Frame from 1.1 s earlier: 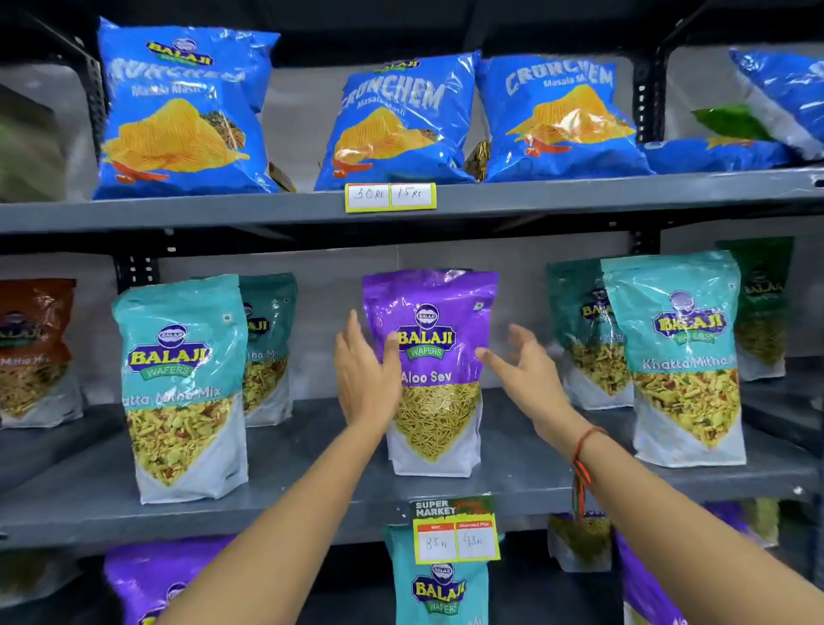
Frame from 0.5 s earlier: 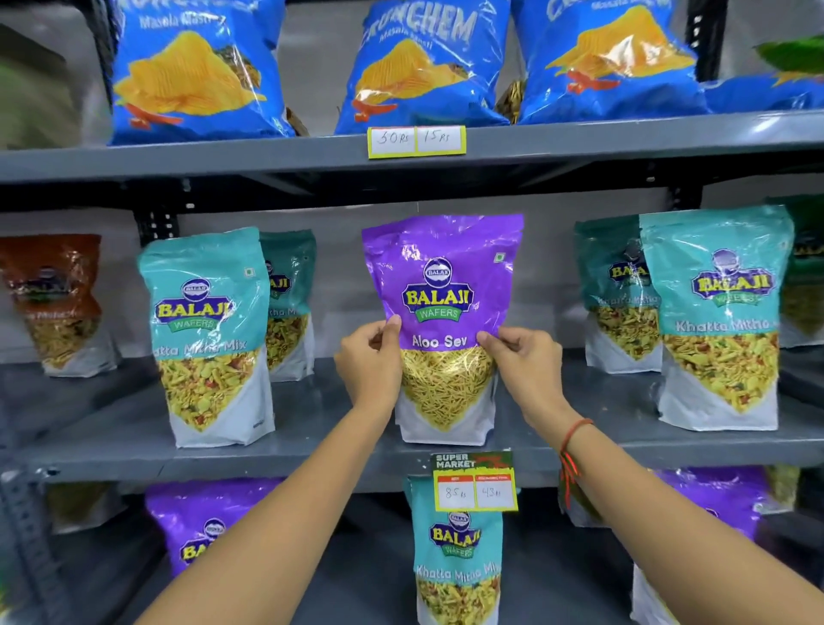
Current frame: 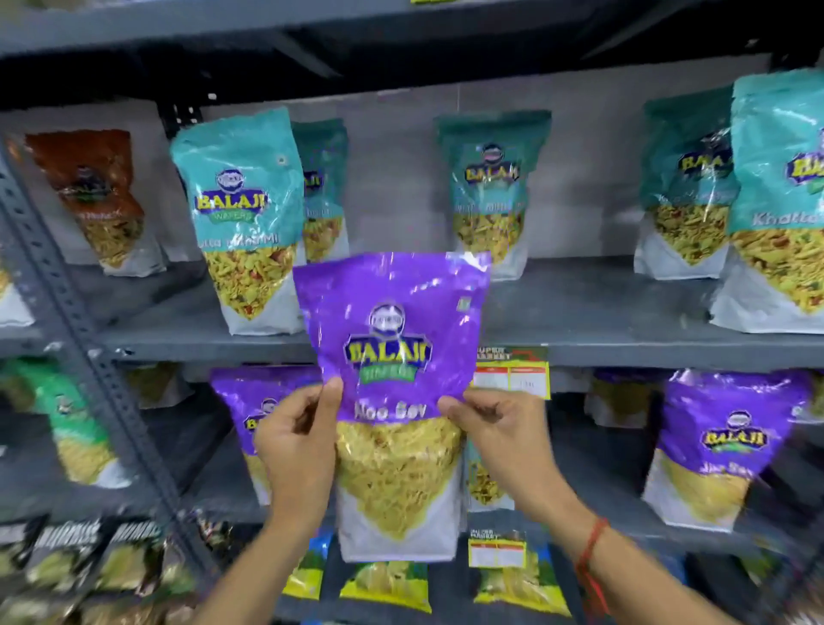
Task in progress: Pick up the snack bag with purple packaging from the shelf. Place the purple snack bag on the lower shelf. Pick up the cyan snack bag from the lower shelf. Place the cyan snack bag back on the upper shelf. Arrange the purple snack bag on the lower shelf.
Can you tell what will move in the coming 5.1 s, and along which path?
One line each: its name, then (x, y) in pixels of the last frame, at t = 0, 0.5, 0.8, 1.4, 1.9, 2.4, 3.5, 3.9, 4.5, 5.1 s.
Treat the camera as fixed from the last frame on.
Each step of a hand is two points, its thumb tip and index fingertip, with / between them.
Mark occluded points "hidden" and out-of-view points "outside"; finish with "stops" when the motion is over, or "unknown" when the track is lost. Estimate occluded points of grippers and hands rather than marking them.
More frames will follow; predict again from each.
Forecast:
purple Balaji Aloo Sev bag: (394, 406) (373, 440) (374, 441) (383, 428) stops
cyan Balaji Khatta Mitha bag: (485, 474) (485, 474) (485, 474) (485, 474) (495, 444) (518, 512) (465, 234) (468, 233) (503, 229) (506, 221)
left hand: (332, 385)/(344, 401) (339, 439)/(336, 447) (343, 445)/(341, 449) (453, 446)/(440, 427) (466, 442)/(459, 465) (474, 499)/(464, 532) (437, 219)/(431, 229) (457, 320)/(436, 293) (492, 312)/(465, 285) (343, 473)/(329, 457)
right hand: (437, 402)/(482, 439) (402, 444)/(403, 450) (403, 450)/(416, 472) (522, 427)/(534, 428) (527, 444)/(522, 452) (560, 494)/(565, 515) (512, 218)/(510, 217) (488, 315)/(493, 280) (522, 315)/(530, 278) (489, 428)/(489, 439)

